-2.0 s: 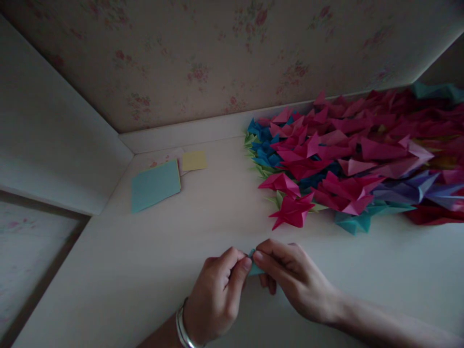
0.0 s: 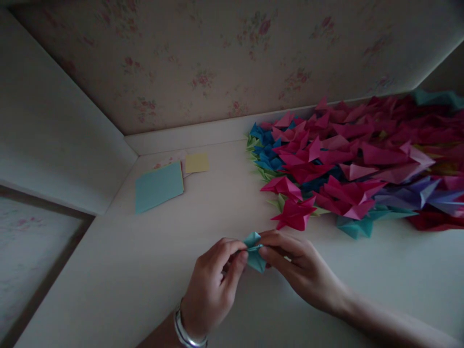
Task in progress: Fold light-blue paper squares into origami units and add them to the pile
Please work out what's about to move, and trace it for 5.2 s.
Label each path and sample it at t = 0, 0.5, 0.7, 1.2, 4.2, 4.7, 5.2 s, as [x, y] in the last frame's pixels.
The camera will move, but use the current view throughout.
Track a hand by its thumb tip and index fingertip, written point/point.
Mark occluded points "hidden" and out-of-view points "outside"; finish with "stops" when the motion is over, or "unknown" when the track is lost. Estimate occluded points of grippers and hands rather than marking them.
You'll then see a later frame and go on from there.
light-blue origami boat: [254, 252] [252, 255] [250, 248] [256, 246] outside stops
left hand: [245, 255]/[250, 252] [241, 246]/[245, 252] [231, 239]/[234, 236] [243, 247]/[247, 257] unknown
right hand: [259, 250]/[250, 249] [260, 250]/[254, 257] [262, 246]/[259, 251] [274, 232]/[270, 242] unknown

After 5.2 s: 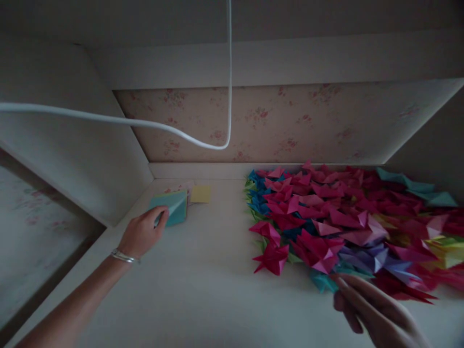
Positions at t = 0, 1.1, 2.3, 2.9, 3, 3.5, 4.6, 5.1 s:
light-blue paper square: [168, 209] [238, 271] [238, 266] [236, 271] [237, 269] [235, 272] stops
left hand: [168, 214]/[170, 213] [217, 267]/[219, 259] [224, 267]/[230, 256] [222, 269]/[232, 256] [221, 268]/[230, 255] [223, 269]/[230, 254] [218, 271]/[225, 256] [217, 270]/[224, 255]
right hand: [338, 284]/[333, 290] [261, 272]/[256, 258] [256, 255]/[252, 246] [251, 258]/[248, 241] [252, 254]/[252, 240] [257, 250]/[254, 242] [251, 254]/[245, 272] [240, 262]/[240, 282]

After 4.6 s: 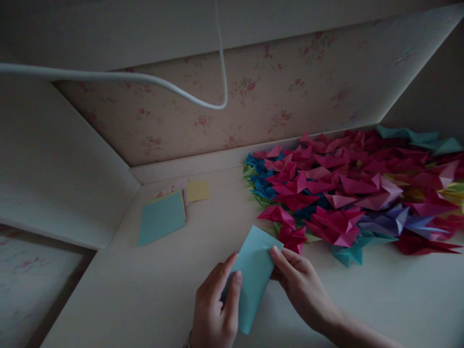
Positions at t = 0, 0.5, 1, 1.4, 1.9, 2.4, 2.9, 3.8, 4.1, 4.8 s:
light-blue paper square: [252, 275] [252, 274] [251, 275] [247, 268] [247, 265] [259, 280] [245, 268] [248, 256] stops
left hand: [235, 275]/[240, 256] [234, 275]/[238, 255] [233, 274]/[235, 254] [232, 272]/[234, 254] [233, 269]/[238, 259] [245, 276]/[253, 268] [231, 266]/[232, 257] [245, 281]/[253, 289] [249, 279]/[249, 287] [247, 271]/[241, 257]
right hand: [269, 248]/[265, 269] [259, 260]/[262, 281] [252, 278]/[251, 296] [248, 294]/[249, 303] [243, 331]/[243, 317] [284, 237]/[280, 252] [269, 277]/[254, 268] [271, 270]/[268, 278] [271, 269]/[272, 278] [267, 265]/[265, 256]

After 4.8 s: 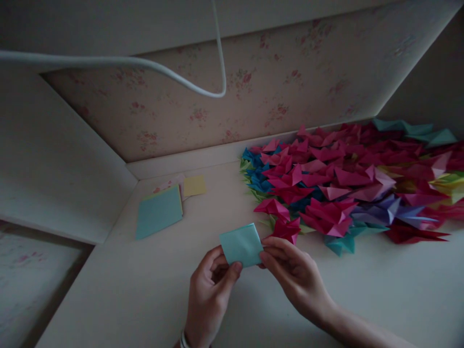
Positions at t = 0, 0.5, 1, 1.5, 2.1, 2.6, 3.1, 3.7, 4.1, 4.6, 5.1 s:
light-blue paper square: [241, 246] [242, 247] [252, 253] [255, 258] [250, 251] [232, 240] [242, 246] [257, 235] [251, 250] [250, 254] [235, 252]
left hand: [241, 261]/[236, 248] [243, 262]/[248, 274] [250, 266]/[253, 281] [254, 271]/[254, 288] [248, 267]/[247, 283] [229, 254]/[231, 270] [233, 254]/[238, 269] [237, 265]/[230, 243] [242, 273]/[237, 243] [234, 270]/[236, 246] [218, 255]/[218, 258]
right hand: [261, 255]/[259, 246] [261, 254]/[255, 245] [264, 243]/[270, 262] [267, 240]/[267, 255] [247, 265]/[252, 270] [259, 246]/[252, 256] [253, 258]/[250, 263] [263, 241]/[267, 245] [254, 257]/[251, 267] [274, 247]/[265, 226] [261, 283]/[251, 261]

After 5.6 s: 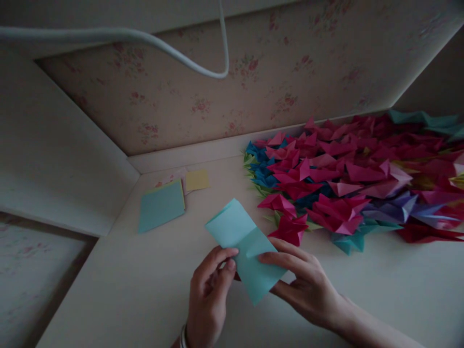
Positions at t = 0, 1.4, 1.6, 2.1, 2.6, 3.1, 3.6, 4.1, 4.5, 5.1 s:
light-blue paper square: [245, 249] [237, 240] [237, 241] [237, 242] [237, 243] [244, 249] [229, 236] [244, 237] [235, 237] [241, 251]
left hand: [231, 260]/[237, 254] [240, 262]/[241, 256] [240, 263]/[241, 258] [239, 262]/[238, 257] [238, 261]/[236, 257] [244, 269]/[245, 263] [226, 248]/[219, 241] [242, 262]/[247, 248] [226, 250]/[227, 271] [226, 247]/[224, 270]
right hand: [262, 279]/[258, 261] [265, 251]/[264, 259] [265, 252]/[263, 260] [264, 254]/[267, 251] [263, 253]/[266, 252] [246, 274]/[250, 247] [257, 251]/[255, 249] [271, 246]/[269, 238] [272, 260]/[267, 247] [261, 275]/[253, 272]

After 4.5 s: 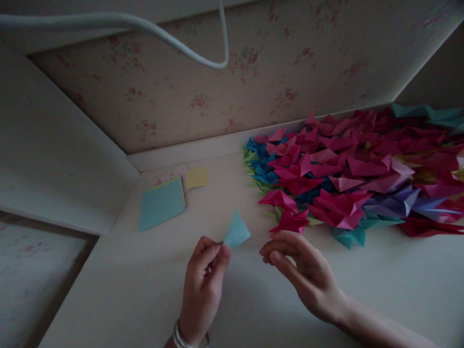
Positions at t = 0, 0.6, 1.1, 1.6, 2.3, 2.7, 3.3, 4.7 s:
light-blue paper square: [236, 233] [242, 247] [248, 240] [250, 242] [248, 244] [248, 245] [253, 248] [248, 248]
left hand: [227, 246]/[228, 267] [227, 243]/[226, 266] [240, 259]/[246, 250] [245, 261]/[252, 259] [245, 254]/[248, 251] [246, 255]/[247, 250] [250, 260]/[253, 255] [253, 262]/[255, 262]
right hand: [273, 255]/[269, 243] [263, 270]/[254, 268] [268, 246]/[265, 252] [268, 245]/[270, 249] [266, 248]/[259, 242] [265, 248]/[257, 241] [250, 267]/[252, 240] [266, 247]/[268, 253]

